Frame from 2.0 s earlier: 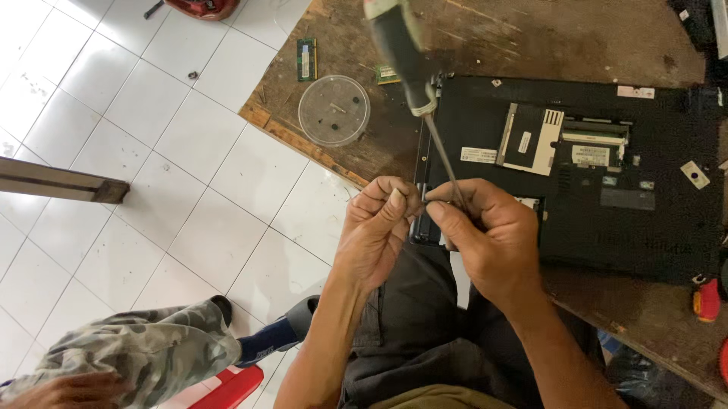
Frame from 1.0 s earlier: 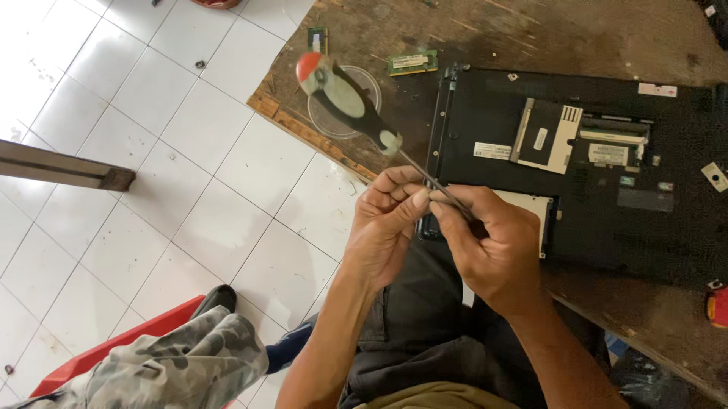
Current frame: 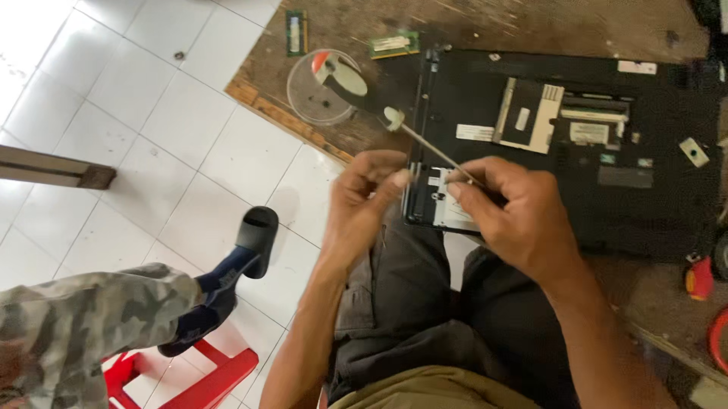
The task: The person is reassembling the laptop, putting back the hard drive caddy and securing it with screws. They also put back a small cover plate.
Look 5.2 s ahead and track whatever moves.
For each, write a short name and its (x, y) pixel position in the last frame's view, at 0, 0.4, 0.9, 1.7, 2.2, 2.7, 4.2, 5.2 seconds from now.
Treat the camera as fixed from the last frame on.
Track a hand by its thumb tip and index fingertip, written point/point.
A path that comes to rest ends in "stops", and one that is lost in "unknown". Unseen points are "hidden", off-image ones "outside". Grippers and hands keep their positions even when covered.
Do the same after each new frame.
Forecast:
screwdriver with grey and cream handle and red cap: (389, 117) (370, 157) (364, 157) (360, 159) (369, 162) hidden (657, 237) (595, 216)
left hand: (410, 182)/(405, 160) (412, 200)/(407, 185) (412, 202)/(406, 188) (411, 206)/(404, 190) (424, 210)/(419, 186) (423, 221)/(422, 194) (443, 216)/(438, 186) (425, 205)/(422, 196)
right hand: (453, 193)/(449, 185) (447, 200)/(439, 196) (441, 195)/(447, 198) (442, 193)/(446, 196) (444, 202)/(441, 193) (504, 175)/(492, 171) (541, 216)/(530, 207) (562, 208)/(547, 201)

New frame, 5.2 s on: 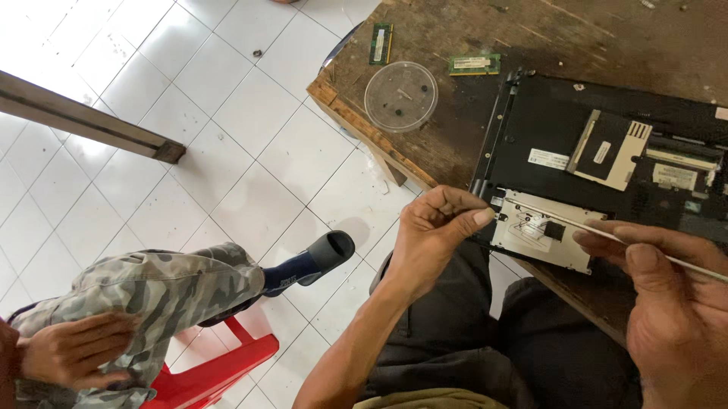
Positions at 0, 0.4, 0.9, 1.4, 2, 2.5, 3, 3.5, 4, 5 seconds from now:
screwdriver with grey and cream handle and red cap: (677, 261) (727, 273) outside outside (690, 252) (665, 228) (609, 197) (629, 190) (609, 175) (594, 150)
left hand: (487, 221)/(485, 213) (486, 221)/(494, 217) (489, 226)/(493, 216) (485, 227)/(496, 205) (478, 238)/(504, 195) (476, 238)/(500, 195) (469, 237)/(501, 193) (472, 235)/(504, 191) (519, 219)/(510, 220) (497, 213)/(526, 201)
right hand: (639, 247)/(621, 238) (639, 247)/(619, 235) (613, 256)/(594, 245) (596, 252)/(577, 239) (548, 238)/(543, 225) (539, 228)/(536, 227) (525, 227)/(528, 216) (522, 214)/(531, 216) (512, 186)/(570, 236) (527, 195)/(525, 190)

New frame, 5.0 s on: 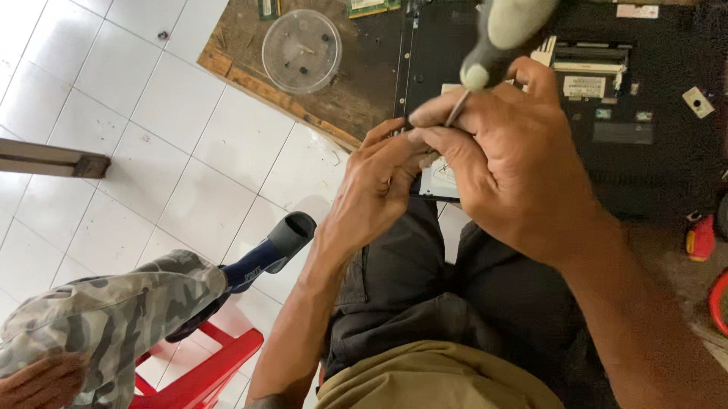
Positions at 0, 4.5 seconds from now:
screwdriver with grey and cream handle and red cap: (479, 72) (502, 79)
left hand: (411, 162)/(436, 143) (419, 174)/(430, 158)
right hand: (424, 136)/(421, 131) (513, 77)/(585, 62)

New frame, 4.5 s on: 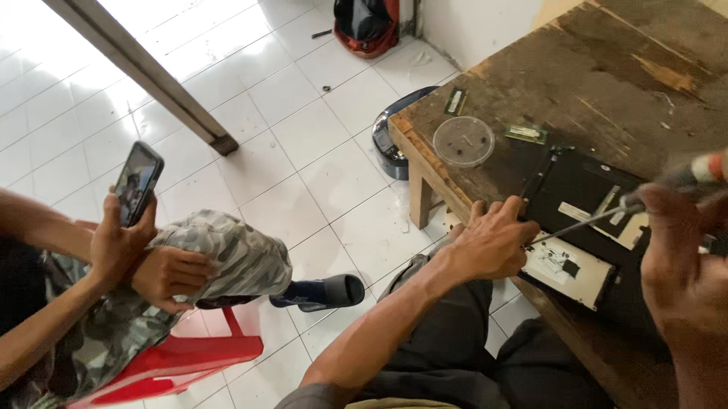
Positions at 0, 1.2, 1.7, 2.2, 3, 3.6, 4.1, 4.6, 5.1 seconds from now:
screwdriver with grey and cream handle and red cap: (637, 201) outside outside (727, 402) (715, 384) stops
left hand: (518, 254)/(529, 248) (511, 257)/(519, 250) (523, 245)/(539, 229) (455, 139)/(458, 134) (447, 133)/(447, 129) (447, 138)/(450, 129) (436, 151)/(448, 131) (442, 154)/(456, 132) (524, 261)/(536, 243)
right hand: (649, 200)/(695, 213) outside unknown

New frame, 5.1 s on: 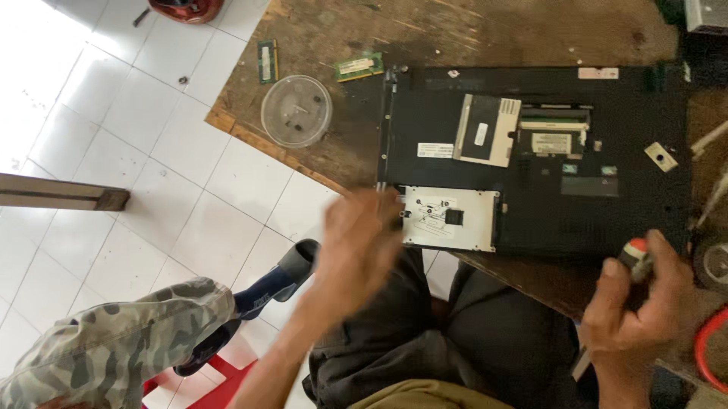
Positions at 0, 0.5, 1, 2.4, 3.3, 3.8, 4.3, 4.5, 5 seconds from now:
screwdriver with grey and cream handle and red cap: (629, 270) (626, 269) (615, 268) (602, 262) (604, 274) (599, 254) (643, 285) (670, 310) (643, 302)
small black cover plate with silver underside: (487, 131) (487, 131) (487, 131) (498, 124) (516, 219) (531, 206) (513, 116) (557, 116) (556, 113)
left hand: (402, 237)/(404, 212) (417, 255)/(397, 237) (414, 265)/(410, 245) (492, 164)/(487, 86) (489, 216)/(518, 216) (490, 245)/(476, 172) (492, 135)/(500, 93) (531, 118)/(546, 76) (531, 123)/(534, 80)
right hand: (612, 270)/(654, 242) (610, 276)/(650, 248) (597, 274)/(632, 246) (580, 269)/(615, 243) (596, 263)/(586, 227) (546, 228)/(570, 205) (613, 252)/(629, 232) (665, 271)/(673, 259) (615, 276)/(618, 265)

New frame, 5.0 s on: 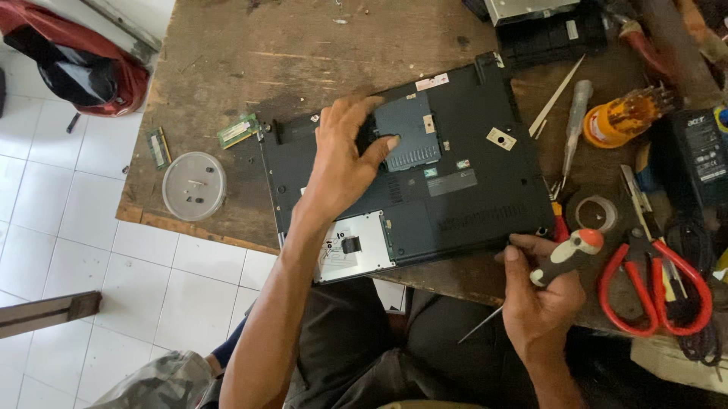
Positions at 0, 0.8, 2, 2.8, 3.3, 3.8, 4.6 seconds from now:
screwdriver with grey and cream handle and red cap: (543, 275) (534, 275) (528, 275) (527, 273) (525, 277) (521, 281) (517, 277)
small black cover plate with silver underside: (407, 132) (390, 128) (404, 143) (404, 147) (407, 147) (407, 146) (408, 141)
left hand: (394, 145)/(383, 108) (389, 146)/(378, 101) (402, 178)/(396, 136) (393, 200)/(368, 133) (397, 211)/(383, 167) (385, 181)/(390, 161) (405, 173)/(403, 138)
right hand: (512, 259)/(516, 246) (508, 257)/(508, 246) (503, 261)/(505, 247) (502, 259)/(505, 247) (503, 261)/(504, 251) (500, 261)/(503, 251) (496, 264)/(500, 249)

